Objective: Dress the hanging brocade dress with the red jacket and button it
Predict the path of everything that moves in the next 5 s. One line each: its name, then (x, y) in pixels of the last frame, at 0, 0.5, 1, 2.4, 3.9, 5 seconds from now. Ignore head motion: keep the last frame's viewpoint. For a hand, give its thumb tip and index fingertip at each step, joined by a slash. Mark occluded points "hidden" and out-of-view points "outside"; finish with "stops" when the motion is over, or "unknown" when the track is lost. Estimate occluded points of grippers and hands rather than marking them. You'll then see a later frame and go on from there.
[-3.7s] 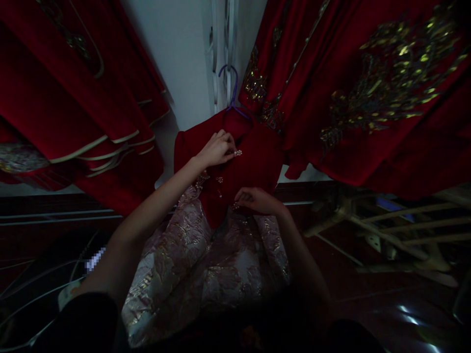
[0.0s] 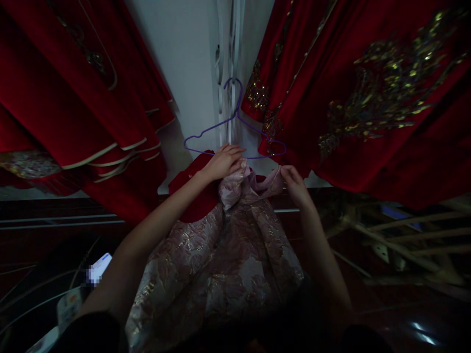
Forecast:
red jacket: (193, 194) (193, 194) (193, 194) (193, 194) (188, 189) (212, 167)
pink brocade dress: (224, 250) (228, 252) (228, 249) (222, 246) (224, 238) (215, 254)
purple hanger: (235, 128) (232, 132) (232, 131) (235, 130) (233, 128) (232, 119)
left hand: (241, 164)/(242, 163) (240, 179)/(240, 179) (239, 179)/(240, 179) (180, 144)/(183, 145) (188, 157)/(186, 159) (220, 133)/(217, 139)
right hand: (283, 170)/(280, 171) (305, 166)/(303, 167) (296, 153)/(292, 154) (271, 132)/(266, 134) (269, 133)/(263, 135) (244, 134)/(250, 142)

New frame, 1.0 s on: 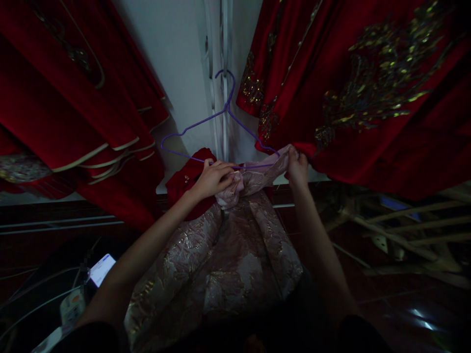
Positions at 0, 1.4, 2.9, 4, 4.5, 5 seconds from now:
red jacket: (188, 180) (188, 180) (183, 189) (206, 165) (203, 166) (207, 163)
pink brocade dress: (224, 247) (218, 245) (218, 236) (206, 254) stops
purple hanger: (224, 127) (228, 126) (226, 124) (221, 113) stops
left hand: (234, 176)/(236, 176) (173, 142)/(177, 143) (183, 156)/(182, 157) (213, 129)/(211, 136) stops
right hand: (292, 148)/(288, 149) (265, 127)/(260, 130) (263, 128)/(258, 131) (239, 131)/(245, 138) unknown

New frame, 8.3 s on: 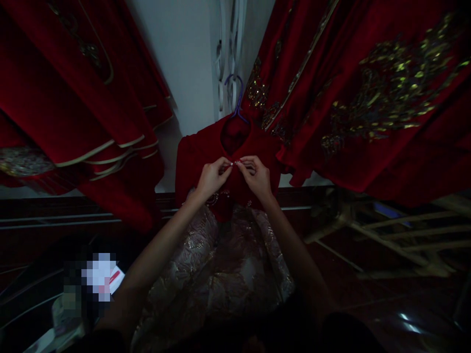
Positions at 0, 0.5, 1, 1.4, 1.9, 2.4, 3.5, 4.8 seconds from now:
left hand: (231, 168)/(232, 166) (235, 169)/(235, 170) (237, 170)/(233, 170) (237, 171)/(235, 170) (238, 169)/(237, 170) (235, 176)/(245, 168) (210, 177)/(211, 175) (217, 180)/(216, 176)
right hand: (240, 164)/(241, 161) (240, 166)/(241, 161) (240, 169)/(241, 161) (241, 168)/(242, 161) (241, 167)/(244, 160) (238, 180)/(242, 153) (236, 191)/(230, 186) (222, 175)/(221, 173)

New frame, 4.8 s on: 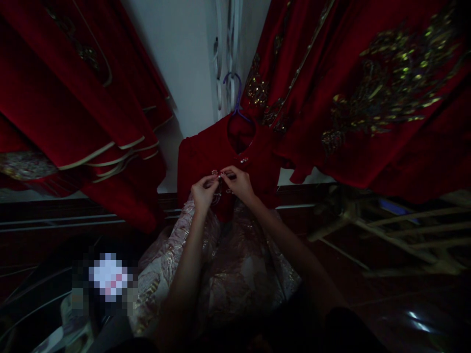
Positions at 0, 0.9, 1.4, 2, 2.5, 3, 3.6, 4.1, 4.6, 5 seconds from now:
left hand: (218, 180)/(216, 176) (229, 199)/(230, 191) (230, 200)/(231, 201) (229, 200)/(226, 203) (224, 200)/(225, 204) (225, 201)/(223, 196) (229, 199)/(227, 195) (231, 197)/(230, 195) (229, 196)/(230, 197) (220, 182)/(220, 180)
right hand: (223, 175)/(222, 172) (242, 197)/(241, 191) (237, 194)/(239, 192) (234, 193)/(234, 191) (232, 195)/(230, 192) (251, 180)/(250, 177) (235, 197)/(235, 192) (238, 195)/(236, 193) (238, 194)/(236, 192) (244, 192)/(243, 192)

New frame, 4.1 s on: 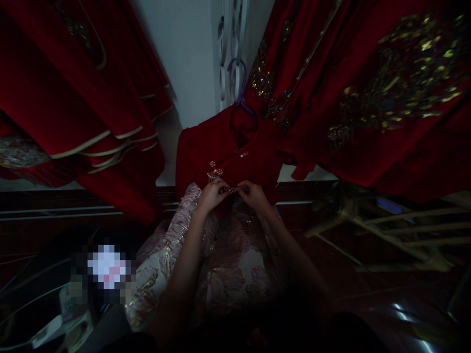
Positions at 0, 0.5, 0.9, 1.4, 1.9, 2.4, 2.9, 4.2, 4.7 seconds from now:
left hand: (232, 192)/(231, 190) (229, 190)/(230, 191) (221, 176)/(221, 174) (215, 172)/(216, 171) (221, 169)/(223, 169) (225, 163)/(228, 166) (245, 154)/(243, 151) (246, 151)/(246, 152) (233, 158)/(228, 157)
right hand: (239, 189)/(237, 187) (239, 188)/(237, 187) (245, 187)/(244, 187) (250, 187)/(250, 191) (247, 189)/(249, 192) (249, 185)/(250, 190) (251, 183)/(254, 190) (249, 183)/(253, 190) (234, 136)/(238, 128)

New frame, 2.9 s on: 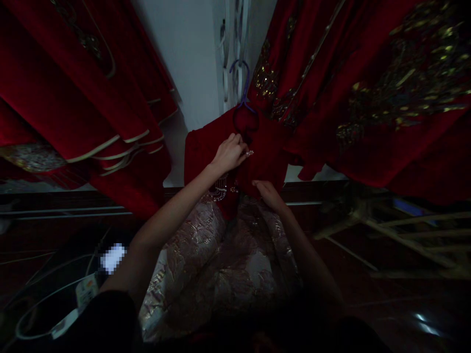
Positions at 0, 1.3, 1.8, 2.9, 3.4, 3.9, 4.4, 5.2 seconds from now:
red jacket: (235, 160) (237, 164) (238, 163) (231, 137) (233, 135) (197, 195) stops
pink brocade dress: (227, 257) (227, 257) (227, 257) (227, 257) (227, 257) (231, 247) (231, 247) (231, 250)
left hand: (249, 156)/(246, 152) (250, 152)/(250, 153) (237, 159)/(232, 159) unknown
right hand: (255, 184)/(259, 191) (254, 184)/(258, 192) (238, 138)/(241, 130) (284, 130)/(283, 128) (272, 139)/(281, 136) (283, 136)/(282, 139) (293, 131)/(292, 131) (274, 169)/(273, 171)

